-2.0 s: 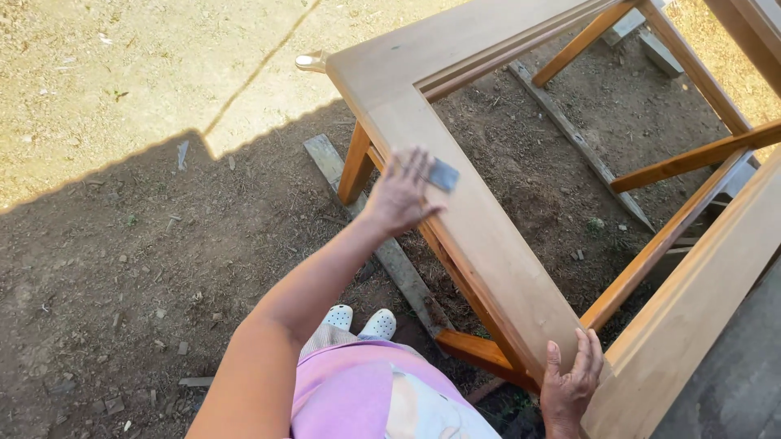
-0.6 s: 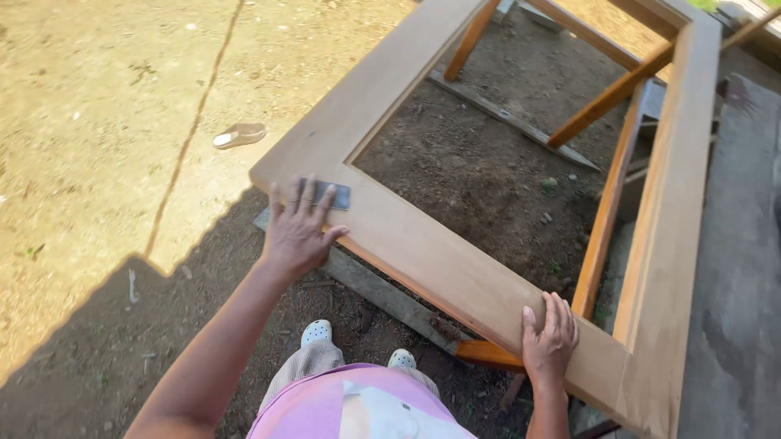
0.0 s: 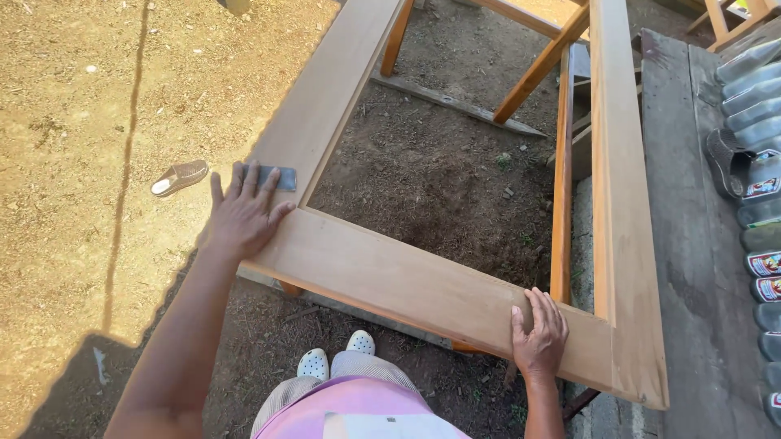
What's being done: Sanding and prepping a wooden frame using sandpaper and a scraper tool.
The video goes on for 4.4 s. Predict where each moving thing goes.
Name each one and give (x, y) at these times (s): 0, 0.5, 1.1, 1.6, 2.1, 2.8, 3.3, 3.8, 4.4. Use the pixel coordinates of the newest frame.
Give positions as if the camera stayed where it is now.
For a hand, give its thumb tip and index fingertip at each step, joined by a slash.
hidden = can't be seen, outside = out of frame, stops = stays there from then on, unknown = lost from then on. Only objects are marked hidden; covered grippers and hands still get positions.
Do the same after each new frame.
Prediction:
gray folded sandpaper: (272, 178) (256, 243) (296, 138) (254, 192) (308, 109) (314, 146) (253, 228) (265, 175) (253, 174)
left hand: (294, 208)/(277, 173) (281, 281)/(258, 233) (315, 170)/(302, 137) (256, 230)/(262, 186) (317, 142)/(317, 111) (310, 182)/(319, 150) (251, 271)/(262, 220) (258, 215)/(275, 173) (218, 209)/(259, 178)
right hand: (516, 310)/(530, 292) (514, 303)/(528, 285) (423, 261)/(439, 244) (428, 263)/(439, 257) (414, 253)/(425, 251) (411, 249)/(421, 249) (412, 246)/(420, 244) (382, 233)/(406, 225) (396, 243)/(423, 243)

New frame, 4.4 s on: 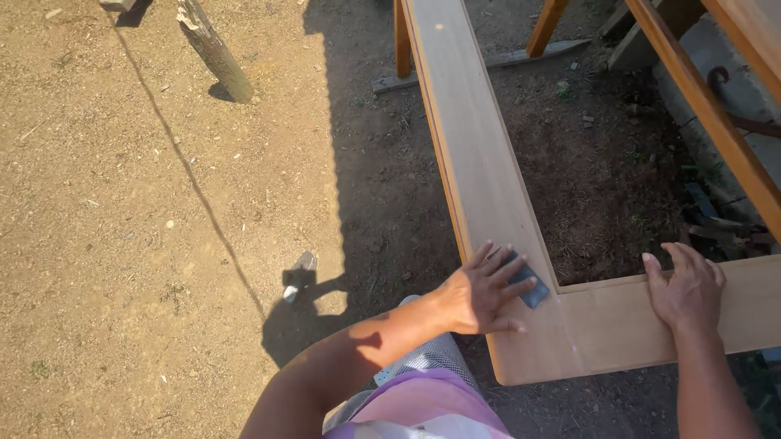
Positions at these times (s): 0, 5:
gray folded sandpaper: (522, 278) (457, 34)
left hand: (519, 331)/(529, 279) (442, 65)/(463, 34)

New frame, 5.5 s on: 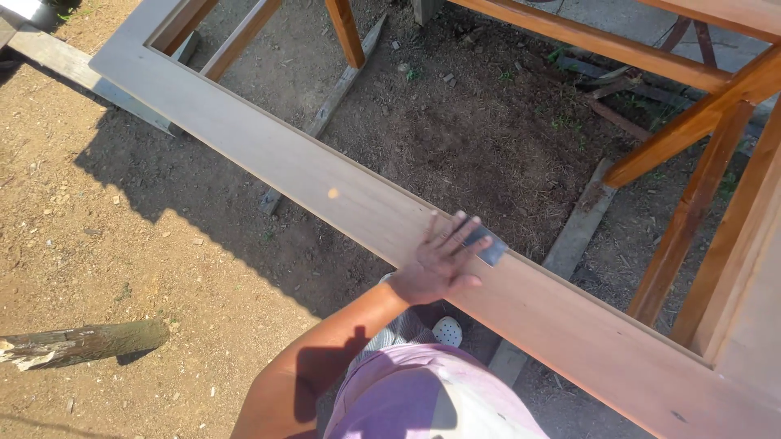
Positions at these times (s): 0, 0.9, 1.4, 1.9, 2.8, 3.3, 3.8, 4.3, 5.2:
gray folded sandpaper: (482, 241) (272, 155) (274, 160) (247, 136) (233, 125) (199, 109) (141, 78) (98, 44) outside
left hand: (479, 285)/(487, 238) (303, 178)/(281, 147) (297, 201)/(281, 154) (274, 174)/(257, 133) (265, 156)/(245, 121) (219, 144)/(208, 105) (167, 102)/(144, 72) (129, 65)/(109, 42) (125, 17)/outside

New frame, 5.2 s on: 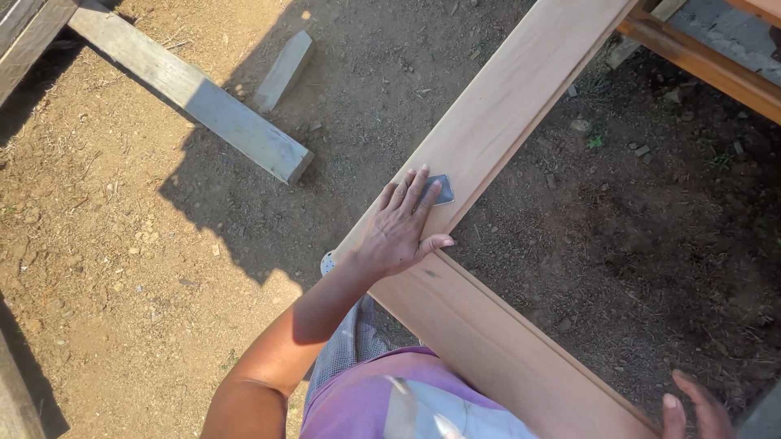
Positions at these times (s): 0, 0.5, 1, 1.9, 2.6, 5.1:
gray folded sandpaper: (430, 194) (412, 179) (424, 159) outside outside outside
left hand: (450, 244)/(430, 182) (248, 215)/(249, 195) (210, 231)/(210, 221) outside outside outside
right hand: (667, 394)/(679, 380) (377, 212)/(413, 182) (383, 175)/(424, 162) outside (493, 185)/(500, 209) (410, 269)/(397, 302)

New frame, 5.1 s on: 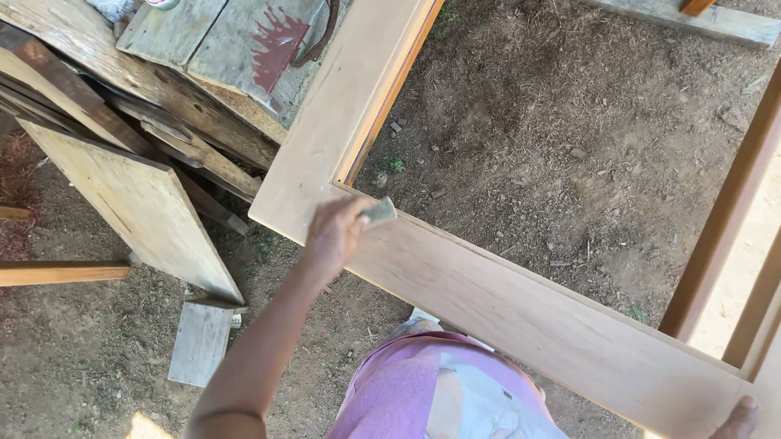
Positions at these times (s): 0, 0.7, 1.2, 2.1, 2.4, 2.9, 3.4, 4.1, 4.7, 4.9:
gray folded sandpaper: (376, 213) (416, 214) (522, 262) (724, 359) (696, 346) (722, 356) (741, 342) (706, 315) (727, 333) (736, 301)
left hand: (369, 218)/(376, 206) (413, 211)/(423, 206) (514, 258)/(527, 251) (695, 345)/(713, 344) (675, 337)/(697, 335) (713, 346)/(711, 340) (732, 331)/(722, 325) (720, 312)/(709, 311) (735, 319)/(722, 314) (741, 292)/(730, 286)
right hand: (762, 384)/outside (731, 400)/(752, 395) (768, 427)/outside outside outside outside stops

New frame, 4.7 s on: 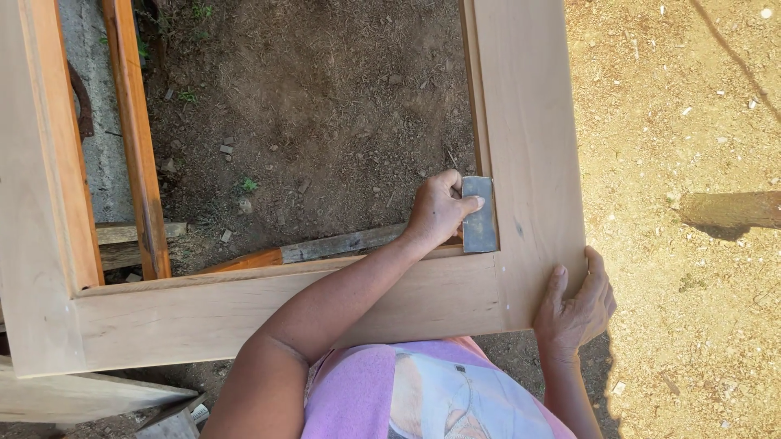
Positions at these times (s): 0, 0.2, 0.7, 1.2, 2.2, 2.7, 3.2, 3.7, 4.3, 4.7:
gray folded sandpaper: (478, 215) (475, 181) (465, 73) (477, 180) (464, 165) (415, 317) (95, 322) (167, 320) (40, 314) (64, 319)
left hand: (479, 199)/(467, 201) (475, 171)/(463, 172) (466, 64)/(452, 69) (477, 169)/(460, 172) (464, 173)/(454, 167) (433, 373)/(435, 318) (155, 323)/(101, 298) (218, 348)/(181, 303) (105, 322)/(42, 291) (117, 334)/(72, 292)

